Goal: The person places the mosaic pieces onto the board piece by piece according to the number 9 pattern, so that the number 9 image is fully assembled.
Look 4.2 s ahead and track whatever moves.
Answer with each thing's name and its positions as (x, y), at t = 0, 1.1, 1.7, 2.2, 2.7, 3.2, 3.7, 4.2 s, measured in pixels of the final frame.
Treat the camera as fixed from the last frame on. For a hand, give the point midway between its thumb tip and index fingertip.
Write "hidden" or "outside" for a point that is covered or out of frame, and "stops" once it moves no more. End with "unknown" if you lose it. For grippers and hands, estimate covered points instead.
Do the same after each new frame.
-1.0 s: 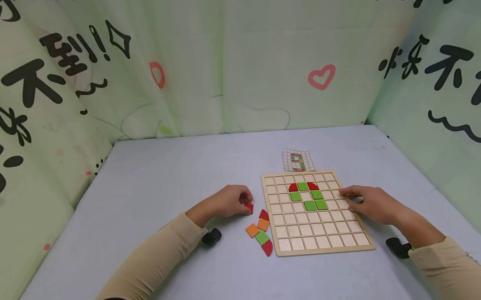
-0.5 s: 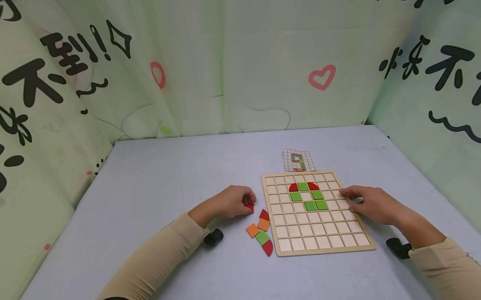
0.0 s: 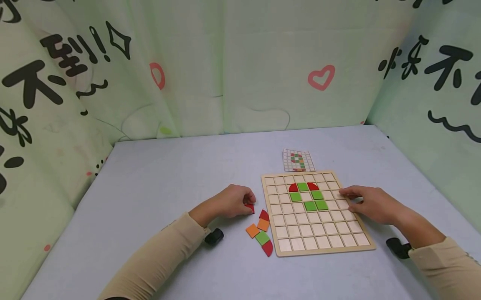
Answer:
red quarter-circle tile: (251, 208) (274, 204) (285, 204) (296, 204) stops
left hand: (259, 207) (282, 204) (294, 203) (304, 202) stops

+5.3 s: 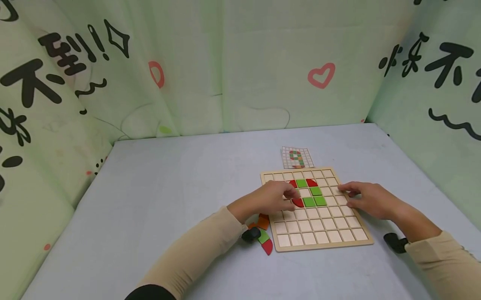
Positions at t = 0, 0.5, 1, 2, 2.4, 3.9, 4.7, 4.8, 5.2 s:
orange square tile: (263, 223) (263, 223) (263, 223) (264, 223) (263, 221) (274, 214) (303, 209) (304, 208) (309, 207)
left hand: (302, 203) (285, 209) (274, 214) (269, 222) (267, 220) (278, 214) (306, 208) (307, 208) (313, 205)

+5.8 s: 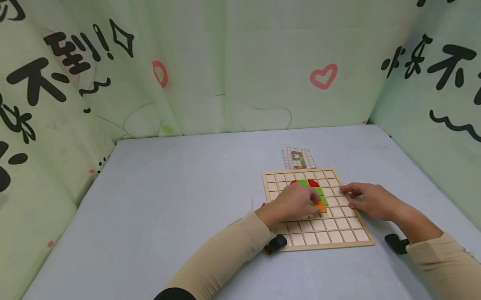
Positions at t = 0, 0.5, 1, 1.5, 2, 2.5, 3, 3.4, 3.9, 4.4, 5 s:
left hand: (324, 204) (328, 207) (328, 208) (326, 207) (326, 206) (326, 206) (327, 205) (319, 202) (307, 206) (292, 212) (270, 212)

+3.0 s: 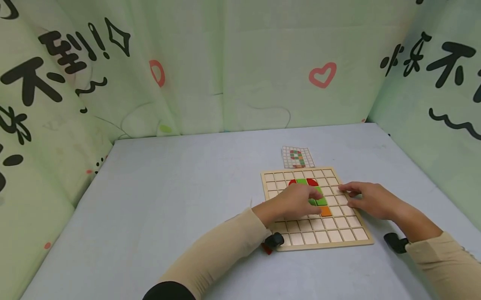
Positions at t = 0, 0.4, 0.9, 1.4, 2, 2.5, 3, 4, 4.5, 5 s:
orange square tile: hidden (252, 231) (252, 231) (252, 231) (252, 231) (253, 232) (253, 228) (253, 223) stops
left hand: (326, 204) (318, 202) (306, 206) (291, 211) (269, 212) (263, 219) (263, 223) (260, 222) stops

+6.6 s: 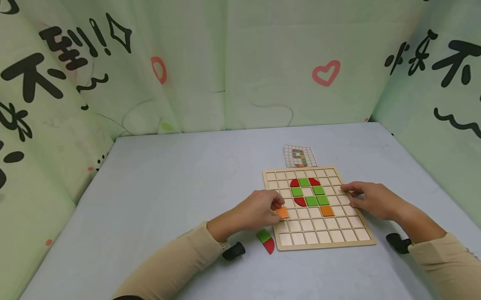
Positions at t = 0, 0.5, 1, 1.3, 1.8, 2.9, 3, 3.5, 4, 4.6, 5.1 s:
orange square tile: (282, 213) (294, 214) (303, 213) (309, 213) (316, 214) (328, 224) (329, 225) (330, 225) stops
left hand: (287, 211) (297, 211) (306, 211) (312, 210) (319, 211) (332, 220) (333, 221) stops

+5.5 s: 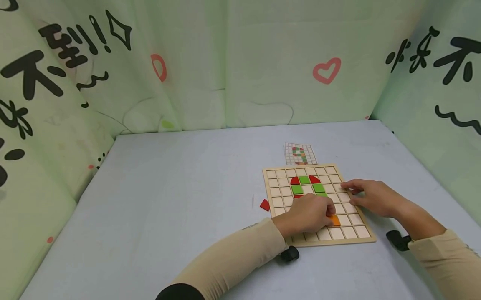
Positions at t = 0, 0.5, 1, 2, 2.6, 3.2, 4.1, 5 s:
left hand: (337, 218) (334, 218) (333, 216) (311, 202) (290, 197) (272, 201) stops

